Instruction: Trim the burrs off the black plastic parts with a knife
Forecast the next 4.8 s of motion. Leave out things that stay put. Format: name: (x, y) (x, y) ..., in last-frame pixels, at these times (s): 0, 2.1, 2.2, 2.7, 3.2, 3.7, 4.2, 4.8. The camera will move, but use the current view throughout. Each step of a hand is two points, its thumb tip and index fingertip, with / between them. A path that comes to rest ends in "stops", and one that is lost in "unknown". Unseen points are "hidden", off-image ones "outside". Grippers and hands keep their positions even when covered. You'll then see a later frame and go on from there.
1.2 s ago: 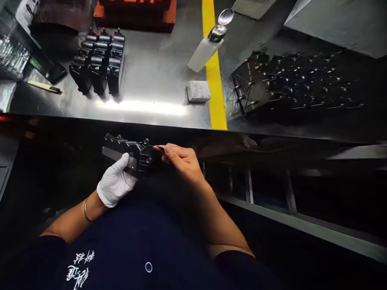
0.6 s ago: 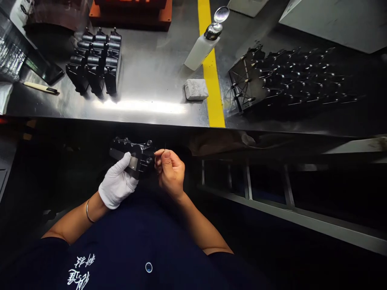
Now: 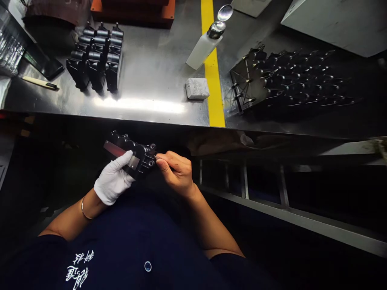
black plastic housing part: (130, 155) (113, 149) (112, 149) (128, 157) (128, 157) (136, 164) (149, 154) (139, 179)
slim trimming knife: (161, 160) (170, 162) (171, 164) (183, 164) (183, 163) (177, 164) (171, 162) (164, 169)
left hand: (129, 154)/(138, 146) (130, 165)/(129, 156) (132, 165)/(130, 156) (138, 160)/(141, 158) (139, 161)/(143, 158) (135, 159)/(141, 166) (132, 152)/(136, 160) (143, 161)/(139, 172)
right hand: (158, 160)/(151, 159) (154, 156)/(150, 161) (152, 158)/(150, 163) (157, 174)/(162, 177) (154, 174)/(163, 178) (151, 187)/(144, 171) (145, 163)/(152, 146) (151, 168)/(146, 169)

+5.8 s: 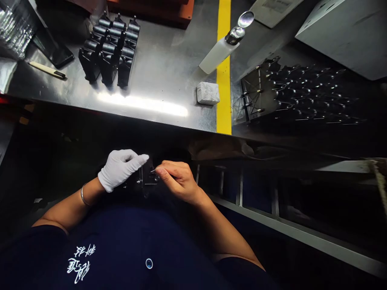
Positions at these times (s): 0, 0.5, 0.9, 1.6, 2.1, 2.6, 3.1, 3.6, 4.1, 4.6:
black plastic housing part: (143, 176) (144, 176) (144, 175) (144, 188) (146, 177) (140, 167) (136, 167) (137, 167) (142, 163) (146, 165)
slim trimming knife: (164, 171) (165, 170) (166, 170) (169, 181) (167, 177) (165, 167) (174, 161) (170, 167) (168, 169) (171, 171)
left hand: (148, 157)/(138, 169) (146, 155)/(134, 168) (148, 154)/(137, 167) (153, 165)/(139, 173) (150, 157)/(137, 167) (145, 146)/(132, 161) (143, 138)/(139, 155) (142, 139)/(139, 156) (144, 141)/(133, 157) (147, 143)/(138, 156)
right hand: (158, 168)/(159, 181) (161, 169)/(156, 177) (161, 169)/(158, 178) (163, 184)/(173, 198) (151, 184)/(167, 184) (154, 171)/(165, 175) (164, 157)/(160, 162) (157, 159)/(155, 165) (159, 168)/(158, 178) (152, 182)/(170, 184)

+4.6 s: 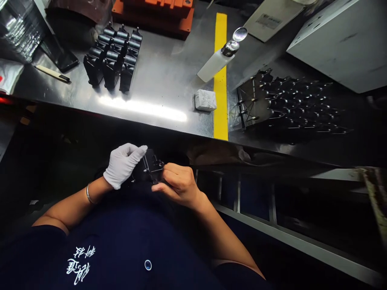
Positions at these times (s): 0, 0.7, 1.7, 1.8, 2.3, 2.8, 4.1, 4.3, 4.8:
black plastic housing part: (145, 168) (150, 66) (139, 60) stops
black plastic housing part: (253, 100) (253, 100) (164, 126) (161, 130) (148, 138) (152, 137) (155, 139) stops
slim trimming knife: (169, 173) hidden (221, 147) (230, 110) (248, 44) hidden (190, 112) (191, 123) (199, 121)
folded gray wiping cloth: (206, 100) (206, 100) (206, 100) (206, 100) (236, 43) (170, 104) (188, 85) stops
left hand: (147, 145)/(137, 158) (137, 109)/(133, 102) (178, 119)/(185, 123) (168, 124)/(177, 127) (137, 119)/(158, 136) (140, 119)/(159, 129) (154, 129)/(148, 120) (155, 135)/(148, 122) (156, 134)/(150, 124)
right hand: (151, 184)/(168, 186) (148, 63)/(153, 61) (201, 133)/(200, 123) (206, 109)/(213, 101) (236, 52)/(246, 39) (165, 118)/(165, 108) (188, 106)/(186, 114) (179, 113)/(178, 121) (178, 112)/(181, 119)

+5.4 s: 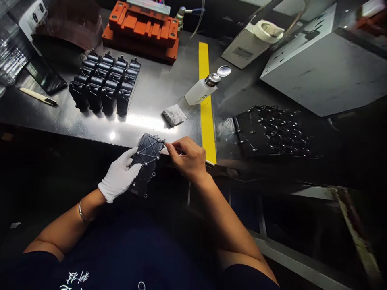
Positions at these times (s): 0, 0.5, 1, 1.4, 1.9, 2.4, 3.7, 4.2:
black plastic housing part: (146, 164) (144, 164) (144, 161) (144, 161) (144, 160) (144, 160) (124, 170) (115, 187)
slim trimming knife: (187, 153) (186, 151) (179, 160) (178, 160) (185, 160) (181, 167) (161, 176) hidden
left hand: (143, 163)/(138, 149) (143, 163)/(138, 148) (141, 161)/(135, 146) (141, 161)/(136, 146) (140, 160)/(135, 146) (140, 161)/(135, 146) (121, 183)/(119, 182) (109, 188)/(112, 170)
right hand: (167, 143)/(171, 149) (167, 143)/(172, 149) (160, 152)/(166, 157) (160, 152)/(167, 157) (162, 153)/(167, 159) (164, 156)/(167, 163) (155, 172)/(153, 163) (138, 193)/(131, 191)

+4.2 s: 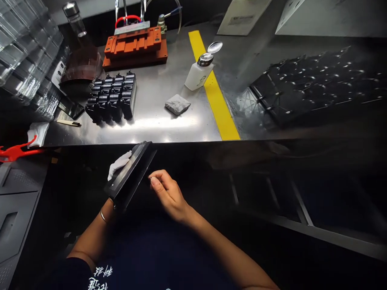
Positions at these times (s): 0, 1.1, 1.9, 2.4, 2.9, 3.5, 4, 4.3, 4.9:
black plastic housing part: (131, 176) (126, 151) (100, 154) (113, 156) (136, 159) (152, 182) (140, 191) (144, 202) (151, 186)
slim trimming knife: hidden (164, 167) (169, 175) (173, 169) (170, 191) (185, 147) (200, 158) (199, 151) (196, 166)
left hand: (126, 176)/(127, 162) (131, 149)/(130, 146) (125, 156)/(102, 143) (135, 163)/(120, 148) (135, 151)/(134, 151) (154, 181)/(154, 164) (139, 185)/(151, 176) (144, 196)/(156, 188) (156, 188)/(157, 172)
right hand: (153, 180)/(148, 181) (152, 167)/(155, 154) (166, 171)/(166, 173) (164, 166)/(161, 165) (157, 195)/(154, 190) (172, 149)/(171, 150) (182, 171)/(179, 167) (178, 169)/(175, 166) (169, 158)/(165, 162)

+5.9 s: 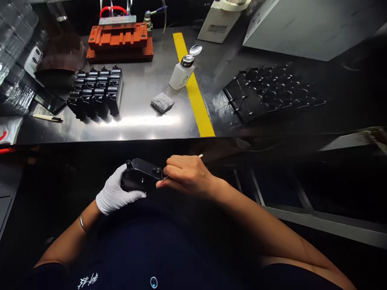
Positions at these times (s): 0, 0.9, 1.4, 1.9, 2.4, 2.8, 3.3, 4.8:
black plastic housing part: (142, 177) (139, 178) (141, 184) (144, 194) (138, 188) (138, 187) (142, 191) (124, 165)
slim trimming knife: (181, 168) (179, 171) (172, 175) (171, 177) (165, 174) (166, 173) (175, 186) (162, 160)
left hand: (142, 192)/(135, 164) (132, 181)/(132, 167) (137, 194)/(146, 181) (135, 193)/(140, 175) (137, 183)/(139, 176) (138, 180)/(141, 175) (135, 187)/(139, 175) (122, 163)/(128, 158)
right hand: (155, 185)/(172, 180) (164, 170)/(166, 178) (165, 178)/(169, 185) (159, 215)/(163, 185) (151, 200)/(161, 179) (151, 194)/(161, 177) (162, 214)/(178, 199) (161, 159)/(150, 156)

